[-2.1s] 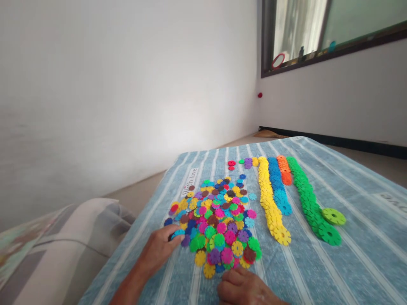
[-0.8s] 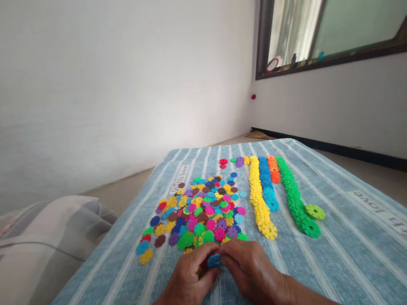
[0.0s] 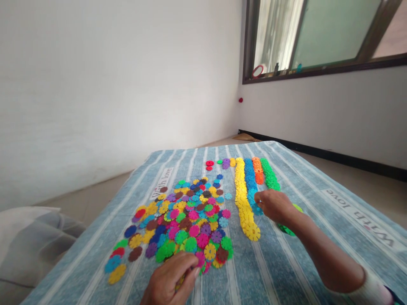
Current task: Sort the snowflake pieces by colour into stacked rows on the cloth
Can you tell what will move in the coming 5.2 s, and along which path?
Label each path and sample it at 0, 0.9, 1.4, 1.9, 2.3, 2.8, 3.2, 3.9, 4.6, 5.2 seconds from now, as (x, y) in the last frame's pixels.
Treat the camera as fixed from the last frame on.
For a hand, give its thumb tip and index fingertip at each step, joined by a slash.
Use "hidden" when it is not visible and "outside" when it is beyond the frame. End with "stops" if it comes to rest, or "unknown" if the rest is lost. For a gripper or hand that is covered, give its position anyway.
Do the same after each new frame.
light blue snowflake piece: (257, 206) (257, 217) stops
left hand: (196, 269)/(198, 269) (212, 280)/(218, 259) (178, 248)/(185, 236) (159, 242)/(165, 239) (173, 237)/(176, 229) (205, 233)/(200, 215) (199, 250)/(207, 238) (164, 232)/(173, 223) (153, 228)/(160, 219) (173, 231)/(175, 222)
right hand: (261, 202)/(260, 207) (227, 241)/(229, 248) outside outside (209, 299)/outside (205, 296)/outside (202, 291)/(207, 304) (203, 296)/outside stops

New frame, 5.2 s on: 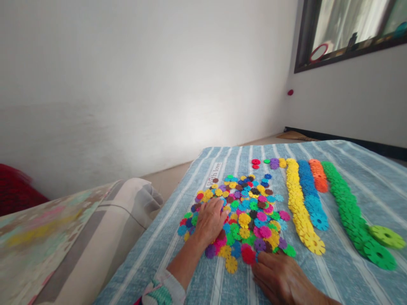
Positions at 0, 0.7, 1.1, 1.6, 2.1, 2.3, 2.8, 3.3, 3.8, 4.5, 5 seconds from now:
left hand: (226, 211)/(226, 204) (216, 212)/(221, 211) (216, 216)/(220, 215) (214, 208)/(219, 208) (209, 208)/(214, 207) (210, 208)/(215, 209) (212, 216)/(215, 215) (211, 218)/(214, 217) (209, 218)/(212, 219) (209, 218)/(211, 222) (211, 215)/(213, 219)

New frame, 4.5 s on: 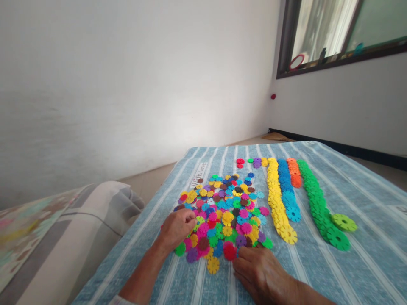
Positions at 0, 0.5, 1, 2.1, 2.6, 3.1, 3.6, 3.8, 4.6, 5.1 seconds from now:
small stack of magenta snowflake pieces: hidden hidden hidden (213, 219) (223, 219) (246, 225) (242, 225) (243, 224) (240, 225) (243, 231)
right hand: (238, 272)/(242, 282) (238, 273)/(243, 284) (237, 273)/(243, 286) (238, 272)/(242, 283) (238, 269)/(242, 279) (239, 272)/(242, 278) (239, 270)/(242, 276) (239, 271)/(241, 276) (244, 250)/(242, 253) (241, 243)/(240, 238)

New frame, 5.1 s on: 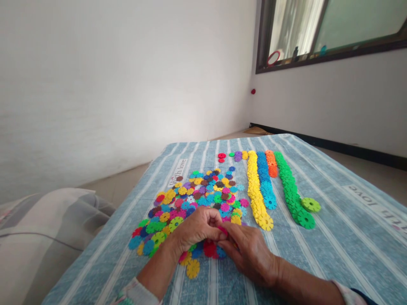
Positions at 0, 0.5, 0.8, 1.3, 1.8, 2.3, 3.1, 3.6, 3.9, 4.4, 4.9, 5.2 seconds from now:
small stack of magenta snowflake pieces: (223, 230) (223, 235) (223, 237) (223, 241) (220, 242) (218, 247) (222, 238) (223, 239) (223, 240) (225, 234) (228, 222) (229, 223)
left hand: (229, 238)/(220, 231) (225, 246)/(222, 233) (223, 247)/(220, 236) (225, 249)/(218, 239) (223, 223)/(220, 224) (224, 226)/(222, 222) (225, 223)/(221, 225) (215, 214)/(215, 219) (215, 213)/(214, 217) (224, 218)/(220, 226) (224, 225)/(224, 229) (225, 230)/(224, 235)
right hand: (220, 242)/(219, 237) (225, 240)/(222, 245) (225, 241)/(220, 245) (224, 244)/(222, 251) (224, 245)/(222, 252) (222, 255)/(224, 264) (227, 241)/(226, 247) (227, 242)/(230, 252) (226, 242)/(230, 252) (228, 237)/(229, 245) (231, 229)/(228, 232) (232, 227)/(229, 229)

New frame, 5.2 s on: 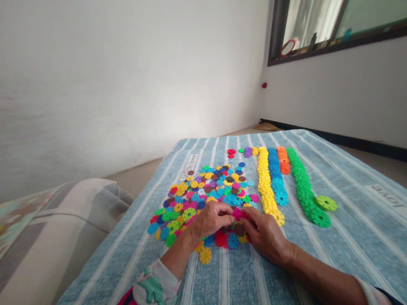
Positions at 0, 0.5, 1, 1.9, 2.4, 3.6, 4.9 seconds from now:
small stack of magenta snowflake pieces: (238, 214) (240, 216) (241, 214) (243, 211) (261, 187) (285, 173) (287, 176)
left hand: (235, 221)/(234, 225) (236, 222)/(239, 225) (237, 220)/(240, 223) (229, 219)/(232, 219) (227, 213)/(228, 215) stops
right hand: (242, 218)/(238, 221) (241, 217)/(240, 223) (241, 216)/(238, 220) (244, 213)/(243, 219) (263, 188)/(264, 192) (283, 174)/(288, 175) (250, 233)/(251, 243)

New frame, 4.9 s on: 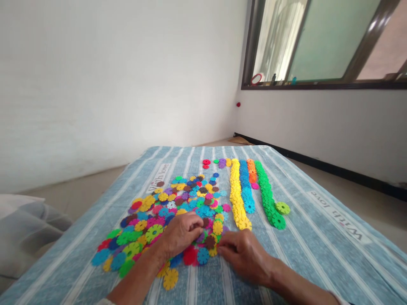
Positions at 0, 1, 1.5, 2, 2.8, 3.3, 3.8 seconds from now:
left hand: (200, 229)/(201, 233) (198, 231)/(201, 234) (193, 229)/(198, 231) (191, 269)/(194, 262) (192, 262)/(190, 256) (194, 254)/(195, 253) unknown
right hand: (222, 248)/(222, 259) (218, 261)/(222, 274) (218, 261)/(222, 273) (218, 263)/(219, 272) (219, 264)/(218, 271) (219, 266)/(218, 275) (220, 268)/(219, 275)

